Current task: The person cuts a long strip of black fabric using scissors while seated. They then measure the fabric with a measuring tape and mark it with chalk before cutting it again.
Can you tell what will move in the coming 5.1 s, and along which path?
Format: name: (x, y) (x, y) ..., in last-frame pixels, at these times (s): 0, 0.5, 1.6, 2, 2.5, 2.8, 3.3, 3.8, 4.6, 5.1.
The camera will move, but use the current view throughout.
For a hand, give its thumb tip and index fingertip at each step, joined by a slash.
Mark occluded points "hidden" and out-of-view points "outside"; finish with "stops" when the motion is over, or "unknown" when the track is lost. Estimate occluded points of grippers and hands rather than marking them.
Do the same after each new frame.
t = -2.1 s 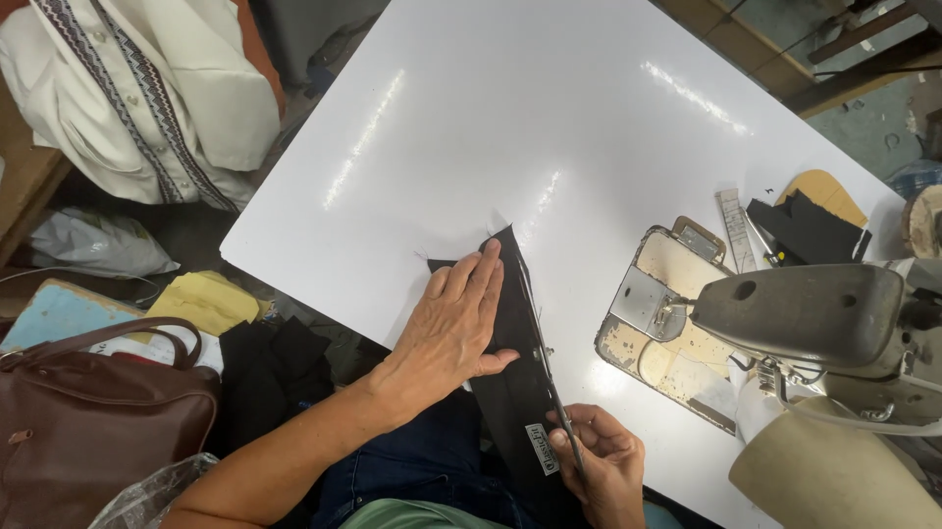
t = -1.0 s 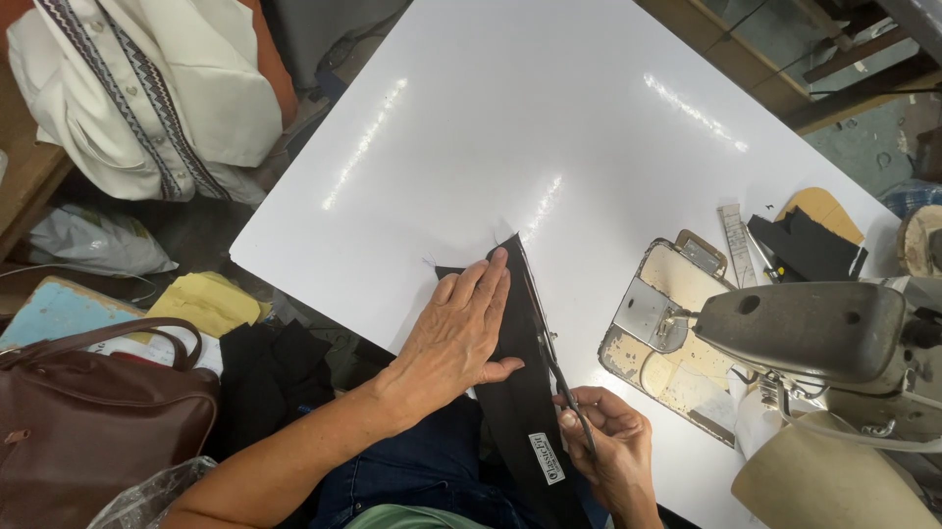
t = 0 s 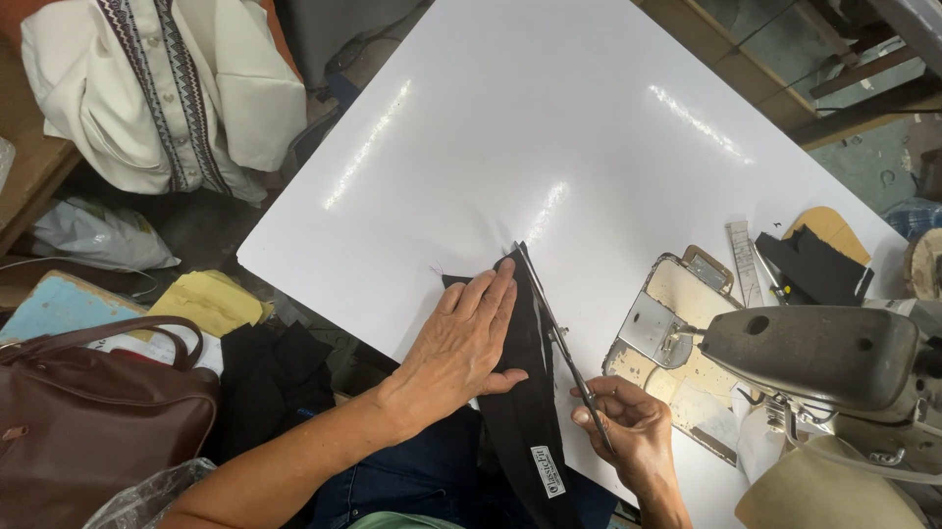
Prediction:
black fabric collar with white label: (530, 453) (531, 453) (535, 455) (536, 452) (537, 456) (533, 444) (536, 448) (545, 458) (596, 509) (592, 509)
large metal scissors: (565, 353) (563, 354) (559, 345) (561, 342) (582, 338) (552, 407) (550, 413) (551, 415) (591, 415) (593, 418)
thin black fabric offcut: hidden hidden (545, 347) (545, 347) (567, 329) (570, 319) (570, 319) (570, 319) hidden hidden
left hand: (530, 375)/(510, 281) (529, 376)/(509, 281) (527, 375)/(508, 281) (527, 376)/(509, 280) (527, 370)/(508, 278) (506, 273)/(494, 283) (507, 283)/(499, 269) (522, 283)/(521, 277) (581, 359)/(595, 363) (580, 367)/(590, 368)
right hand: (573, 411)/(577, 396) (575, 411)/(579, 401) (569, 398)/(573, 390) (567, 396)/(570, 388) (586, 395)/(593, 391) (540, 485)/(562, 470) (523, 484)/(554, 475) (526, 487)/(557, 470) (560, 501)/(598, 472) (580, 500)/(597, 473)

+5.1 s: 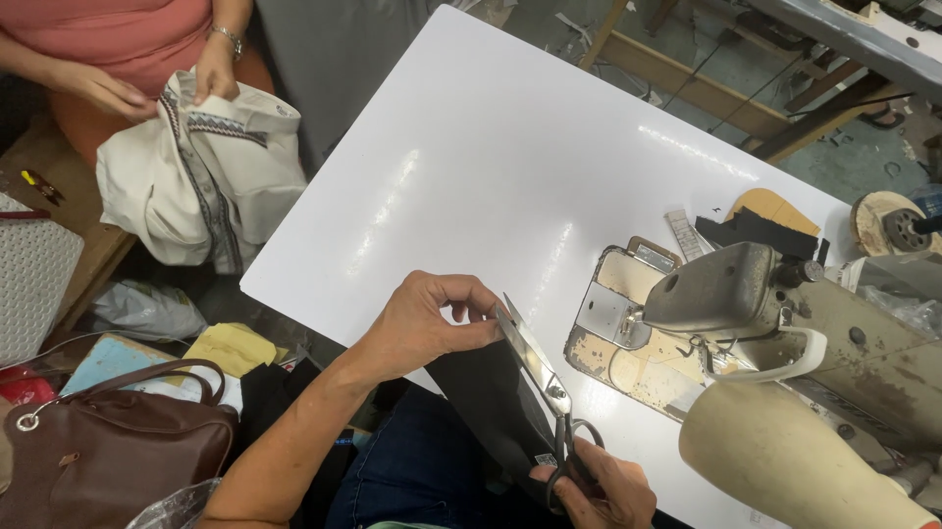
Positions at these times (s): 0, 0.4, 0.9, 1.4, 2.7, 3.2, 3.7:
black fabric collar with white label: (509, 435) (508, 430) (480, 304) (426, 308) (461, 230) (449, 220) (457, 230)
large metal scissors: (555, 397) (552, 395) (666, 464) (677, 475) hidden hidden hidden
left hand: (502, 327)/(508, 325) (502, 326)/(499, 324) (492, 123)/(492, 119) (502, 315)/(508, 223) (539, 359)/(591, 361) (535, 358)/(583, 352) outside
right hand: (549, 475)/(564, 448) (547, 473)/(556, 456) (628, 528)/(656, 523) (666, 456)/(673, 469) outside outside outside

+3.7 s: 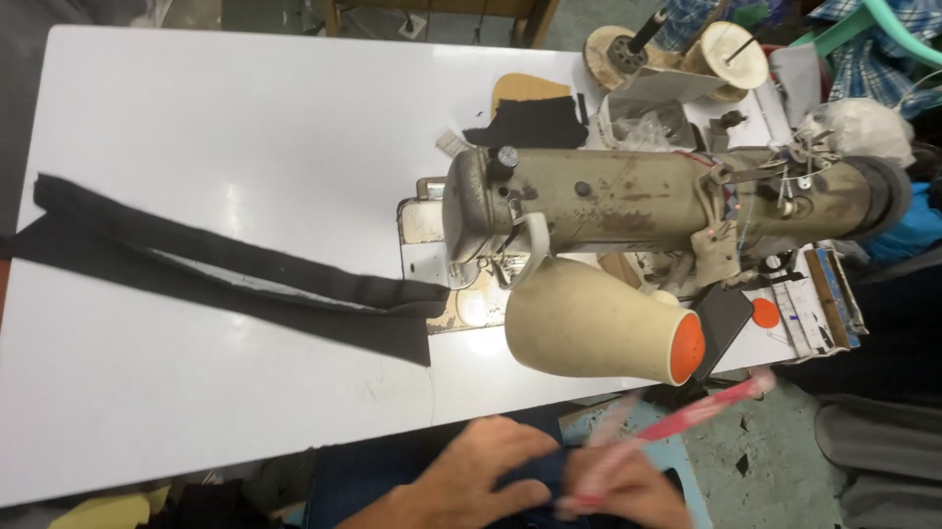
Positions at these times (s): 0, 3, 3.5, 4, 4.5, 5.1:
black fabric collar with white label: (235, 276) (235, 276) (235, 276) (235, 276) (226, 293) (232, 298)
pink measuring tape: (662, 429) (386, 441) (355, 453) (405, 393) (437, 439) (386, 458)
left hand: (540, 485)/(549, 441) (276, 366)/(279, 354) (309, 370)/(289, 382) (363, 361)/(357, 342) (419, 347)/(402, 346) (422, 355)/(401, 341)
right hand: (606, 492)/(580, 509) (534, 451)/(522, 425) (352, 370)/(335, 382) (429, 388)/(424, 401) (460, 404)/(453, 394) (459, 394)/(452, 403)

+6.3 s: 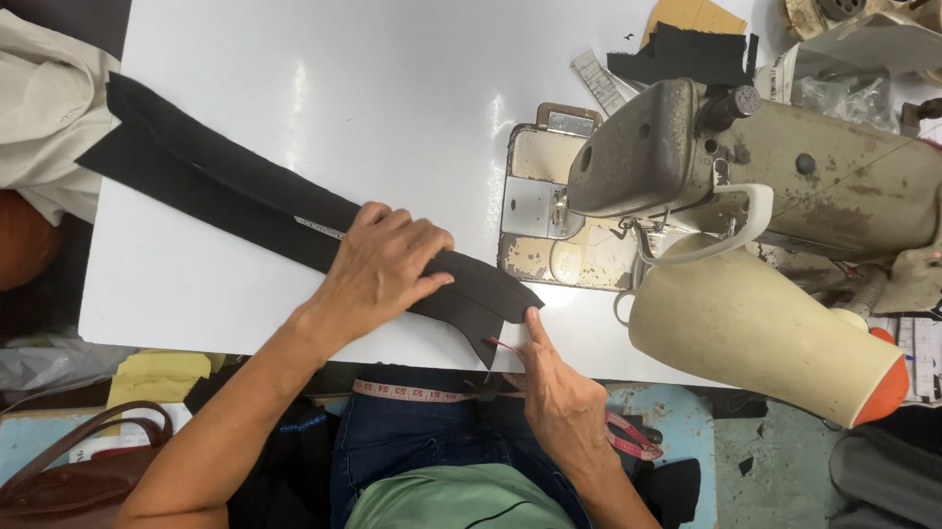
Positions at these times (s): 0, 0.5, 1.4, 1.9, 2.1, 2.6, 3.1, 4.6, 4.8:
black fabric collar with white label: (294, 220) (301, 249) (274, 261) (283, 262) (288, 263) (290, 263) stops
pink measuring tape: (442, 394) (450, 398) (495, 322) (509, 345) (509, 339) (518, 330) (532, 320) stops
left hand: (450, 278)/(444, 248) (453, 320)/(487, 301) (451, 304)/(480, 286) (506, 332)/(493, 330) (501, 331)/(491, 327) (501, 314)/(509, 310) (505, 312)/(514, 316) (503, 303)/(510, 311) (503, 302)/(511, 309)
right hand: (540, 351)/(530, 361) (526, 345)/(527, 337) (535, 346)/(518, 329) (522, 343)/(519, 330) (526, 346)/(520, 334) (514, 349)/(528, 349) (532, 328)/(538, 337) (541, 319)/(543, 320) (540, 317)/(544, 314)

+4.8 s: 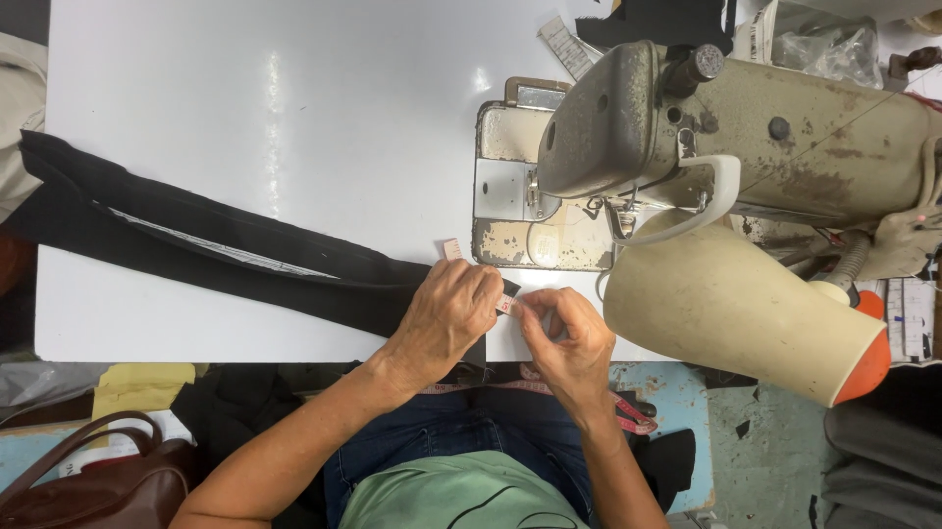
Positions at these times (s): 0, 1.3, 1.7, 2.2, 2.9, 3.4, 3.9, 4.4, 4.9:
black fabric collar with white label: (250, 259) (250, 255) (249, 256) (248, 256) (239, 256) (250, 261) (251, 263) (254, 273) (250, 291)
pink measuring tape: (506, 304) (505, 305) (506, 305) (504, 306) (505, 308) (499, 304) (463, 289) stops
left hand: (481, 291)/(489, 298) (502, 303)/(504, 294) (501, 301)/(503, 295) (494, 303)/(502, 294) (495, 304)/(499, 297) (494, 301)/(499, 292) (441, 327)/(452, 326) (432, 340)/(439, 296) (427, 286)/(443, 274)
right hand: (518, 305)/(522, 302) (524, 306)/(523, 307) (524, 307)/(523, 307) (518, 307)/(519, 308) (518, 306)/(520, 306) (519, 314)/(500, 309) (515, 322)/(493, 307) (506, 325)/(490, 307) (504, 327)/(489, 306)

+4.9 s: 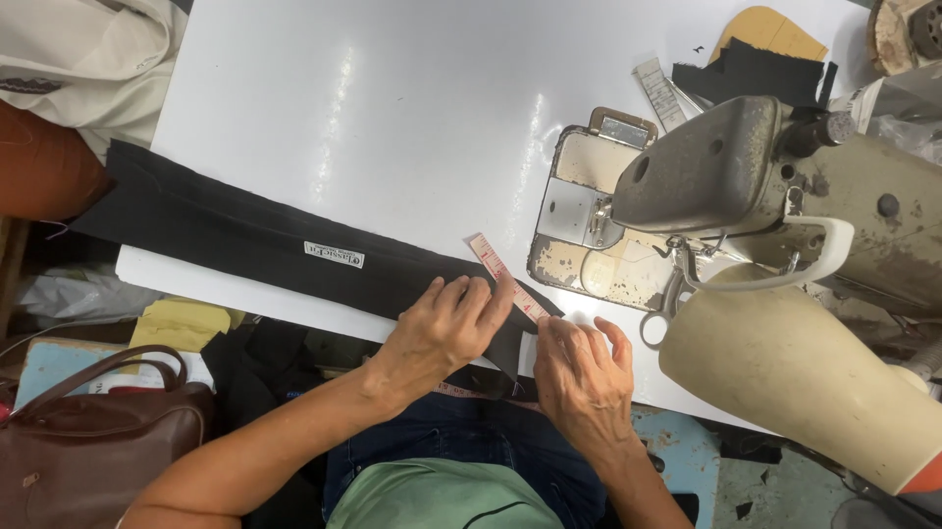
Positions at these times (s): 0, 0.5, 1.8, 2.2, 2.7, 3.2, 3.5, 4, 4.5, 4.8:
pink measuring tape: (521, 298) (520, 300) (516, 296) (514, 297) (510, 297) (462, 273) (461, 278) stops
left hand: (483, 288)/(503, 280) (494, 287)/(496, 283) (490, 293)/(504, 286) (497, 295)/(497, 287) (487, 299)/(502, 286) (464, 297)/(478, 288) (430, 295)/(438, 274) (426, 299)/(445, 269) (419, 309)/(449, 278) (419, 304)/(447, 277)
right hand: (549, 344)/(540, 320) (551, 344)/(539, 320) (551, 332)/(542, 332) (549, 332)/(542, 329) (538, 331)/(536, 330) (512, 311)/(487, 287) (514, 312)/(482, 286) stops

